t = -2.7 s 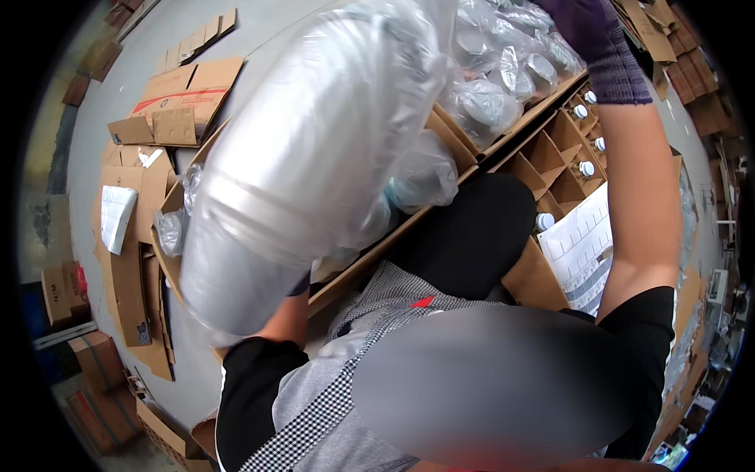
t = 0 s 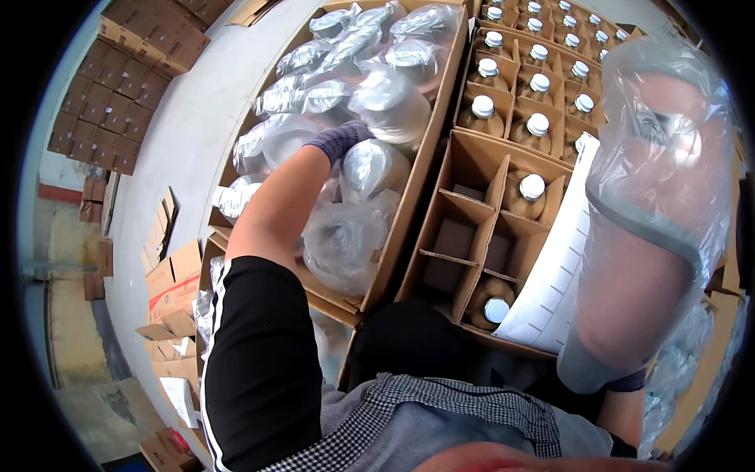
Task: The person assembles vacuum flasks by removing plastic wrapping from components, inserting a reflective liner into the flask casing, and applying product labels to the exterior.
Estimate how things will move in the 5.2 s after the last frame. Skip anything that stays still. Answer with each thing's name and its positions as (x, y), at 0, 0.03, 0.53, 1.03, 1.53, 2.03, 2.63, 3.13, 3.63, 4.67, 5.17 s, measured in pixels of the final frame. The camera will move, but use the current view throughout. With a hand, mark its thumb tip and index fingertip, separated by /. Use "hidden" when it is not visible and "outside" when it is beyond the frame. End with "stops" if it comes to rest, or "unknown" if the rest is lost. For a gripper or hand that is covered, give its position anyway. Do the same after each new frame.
pink flask casing: (646, 236) (646, 230) (636, 259) (526, 422) (539, 413) outside outside outside stops
grey screw-on flask base: (667, 65) (663, 54) (700, 100) (600, 417) (613, 428) outside hidden hidden (712, 300) (704, 287) (597, 352)
clear plastic bag: (655, 189) (653, 182) (647, 223) (549, 379) (491, 399) (563, 443) outside (501, 471) stops
plastic-wrapped flask: (392, 106) (387, 108) (359, 186) stops
left hand: (363, 143)/(361, 140) (362, 145)/(359, 141) (385, 59)/(388, 15) outside/(575, 450) (604, 432)/(594, 413) unknown
right hand: (652, 294)/(644, 274) (651, 288)/(643, 268) (616, 296)/(605, 259) (672, 379)/(669, 318) outside/(589, 451) unknown

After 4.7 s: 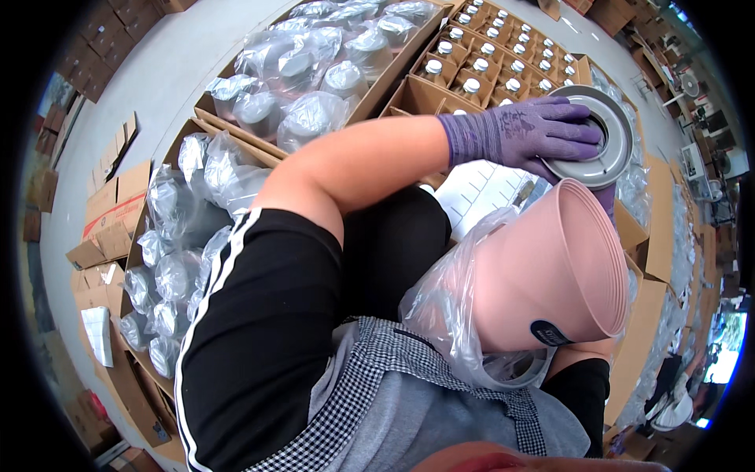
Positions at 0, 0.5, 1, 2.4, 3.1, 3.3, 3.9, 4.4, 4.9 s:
pink flask casing: (531, 283) (531, 283) (537, 232) (551, 343) (528, 328) (511, 328) (499, 308) (550, 322) (538, 324)
grey screw-on flask base: (587, 136) (511, 187) hidden hidden hidden hidden hidden (544, 160) (623, 136)
reflective glass liner: hidden (458, 129) (633, 101) (620, 245) (568, 244) (553, 232) (549, 251) (557, 232) (557, 232)
clear plastic bag: (446, 307) (446, 307) (468, 298) (456, 333) (449, 333) (441, 331) (440, 331) (459, 348) (477, 346)
left hand: (558, 178)/(596, 156) (463, 122)/(465, 114) (560, 53)/(578, 39) (599, 308)/(628, 183) (537, 190)/(584, 185) (530, 295)/(577, 191) (501, 301)/(597, 236) (625, 202)/(604, 180) outside/(584, 18)
right hand: (596, 141)/(585, 118) (584, 167)/(571, 145) (622, 156)/(561, 121) (617, 312)/(632, 245) (608, 306)/(610, 272) (589, 288)/(623, 257) (524, 199)/(533, 178) (527, 169)/(538, 147) (634, 208)/(637, 166)

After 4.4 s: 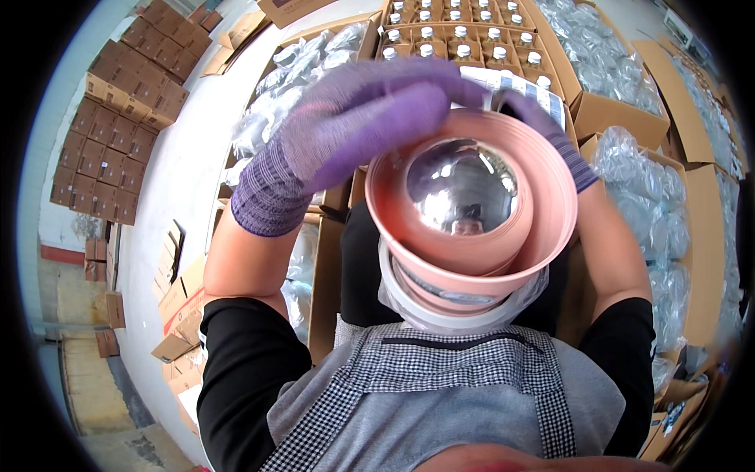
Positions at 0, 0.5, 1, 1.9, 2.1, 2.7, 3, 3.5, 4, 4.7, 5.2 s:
pink flask casing: (466, 254) (454, 253) (446, 241) (470, 239) (451, 234) (425, 264) (457, 231) (484, 251) (445, 250) (468, 285) (466, 207)
grey screw-on flask base: (507, 104) (449, 43) (445, 88) (498, 123) (459, 132) (405, 170) (480, 127) (530, 114) (440, 149) (435, 111) (477, 112)
clear plastic bag: (460, 313) (473, 305) (465, 303) (440, 311) (440, 306) (439, 312) (442, 306) (455, 302) (450, 307) (462, 310) (454, 295)
left hand: (424, 106)/(468, 92) (241, 40)/(321, 8) (361, 141)/(391, 51) (493, 199)/(484, 122) (460, 161)/(451, 126) (282, 136)/(384, 132) (433, 104)/(445, 65) (619, 133)/(527, 112) (327, 80)/(386, 108) (646, 239)/(593, 170) (421, 93)/(429, 73)
right hand: (495, 120)/(497, 94) (540, 92)/(532, 50) (666, 78)/(527, 16) (510, 76)/(440, 68) (473, 76)/(416, 83) (547, 127)/(471, 122) (550, 48)/(474, 92) (483, 83)/(455, 79) (559, 115)/(496, 115) (485, 71)/(444, 80) (546, 95)/(494, 56)

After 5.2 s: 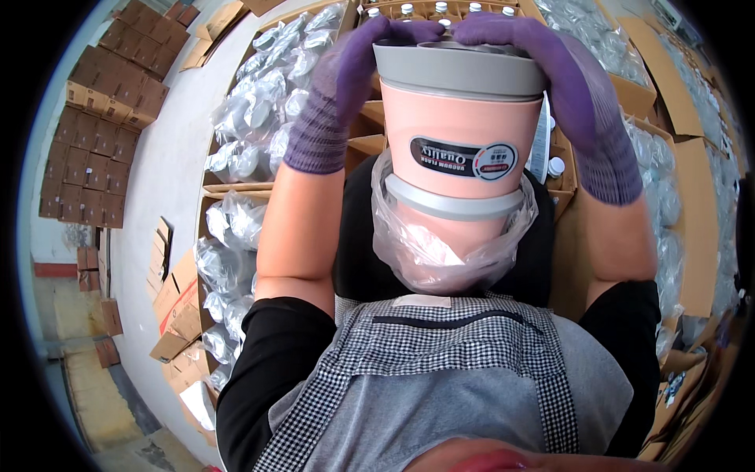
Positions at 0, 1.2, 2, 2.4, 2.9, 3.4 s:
pink flask casing: (454, 159) (449, 176) (478, 183) (467, 171) (441, 204) (552, 266)
grey screw-on flask base: (460, 65) (454, 67) (517, 81) (509, 67) (488, 125) (650, 269)
clear plastic bag: (448, 254) (446, 265) (457, 259) (452, 255) (409, 262) (462, 280)
left hand: (404, 52)/(411, 33) (397, 31)/(439, 17) (497, 79)/(498, 55) (472, 52)/(492, 46) (439, 140)/(457, 120) (516, 196)/(520, 175)
right hand: (526, 40)/(474, 12) (553, 54)/(493, 24) (557, 32)/(496, 29) (552, 39)/(508, 23) (567, 100)/(507, 102) (645, 282)/(653, 234)

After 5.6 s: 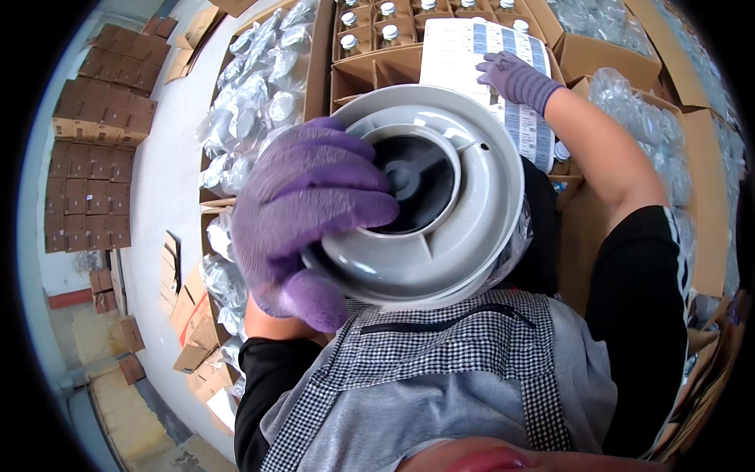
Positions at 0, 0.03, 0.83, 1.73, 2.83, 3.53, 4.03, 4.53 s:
pink flask casing: (436, 277) (430, 274) (416, 178) (417, 188) (398, 182) (490, 227) (418, 248) (404, 250)
grey screw-on flask base: (415, 189) (407, 171) (398, 87) (396, 89) (345, 84) (536, 122) (421, 118) (397, 124)
clear plastic bag: (516, 242) (509, 234) (434, 263) (423, 274) (444, 252) (443, 298) (416, 306) (400, 302)
small scraper blade: (494, 91) (493, 91) (493, 165) (498, 172) hidden hidden (515, 122) hidden
left hand: (345, 288)/(371, 183) (347, 292)/(377, 187) (283, 74)/(348, 70) (279, 78)/(346, 76) (243, 83)/(321, 82) (413, 287)/(474, 139) (446, 147)/(396, 111) (434, 133)/(393, 131)
right hand: (494, 76)/(479, 70) (497, 83)/(485, 79) (508, 158)/(503, 143) (474, 189)/(477, 162) (543, 214)/(542, 219) (601, 90)/(567, 102) (504, 168)/(507, 152) (456, 254)/(455, 231)

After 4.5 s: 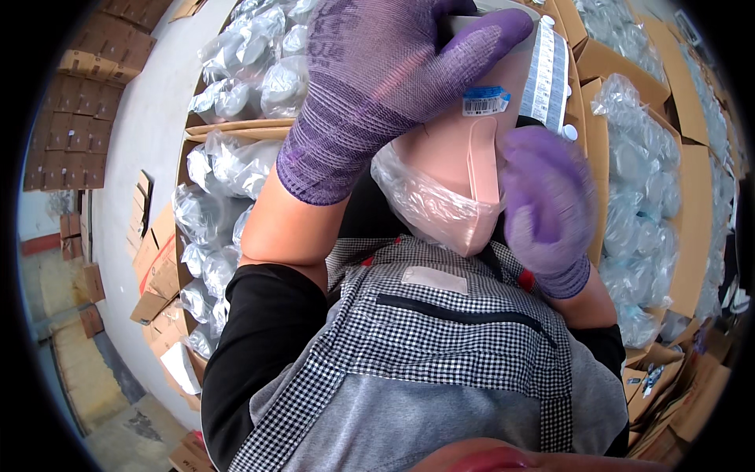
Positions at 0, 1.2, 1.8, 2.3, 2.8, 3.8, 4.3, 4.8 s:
pink flask casing: (454, 147) (433, 167) (433, 171) (431, 173) (430, 163) (451, 143) (442, 155) (444, 154)
grey screw-on flask base: (484, 18) (476, 27) (476, 27) (475, 27) (461, 25) (460, 17) (464, 22) (469, 21)
clear plastic bag: (436, 210) (414, 217) (416, 218) (412, 219) (410, 217) (433, 215) stops
small scraper blade: hidden (551, 130) (573, 126) (554, 130) (559, 107) (562, 141) (506, 105) (520, 130)
left hand: (520, 32)/(473, 26) (508, 34)/(452, 26) (502, 32)/(454, 19) (497, 38)/(454, 26) (498, 40)/(435, 32) (469, 44)/(445, 28) (486, 44)/(448, 28) (476, 38)/(458, 25)
right hand: (502, 168)/(509, 140) (504, 126)/(514, 107) (503, 103)/(536, 90) (498, 114)/(513, 98) (535, 113)/(539, 80) (562, 115)/(544, 109) (506, 124)/(502, 110) (501, 132)/(500, 111)

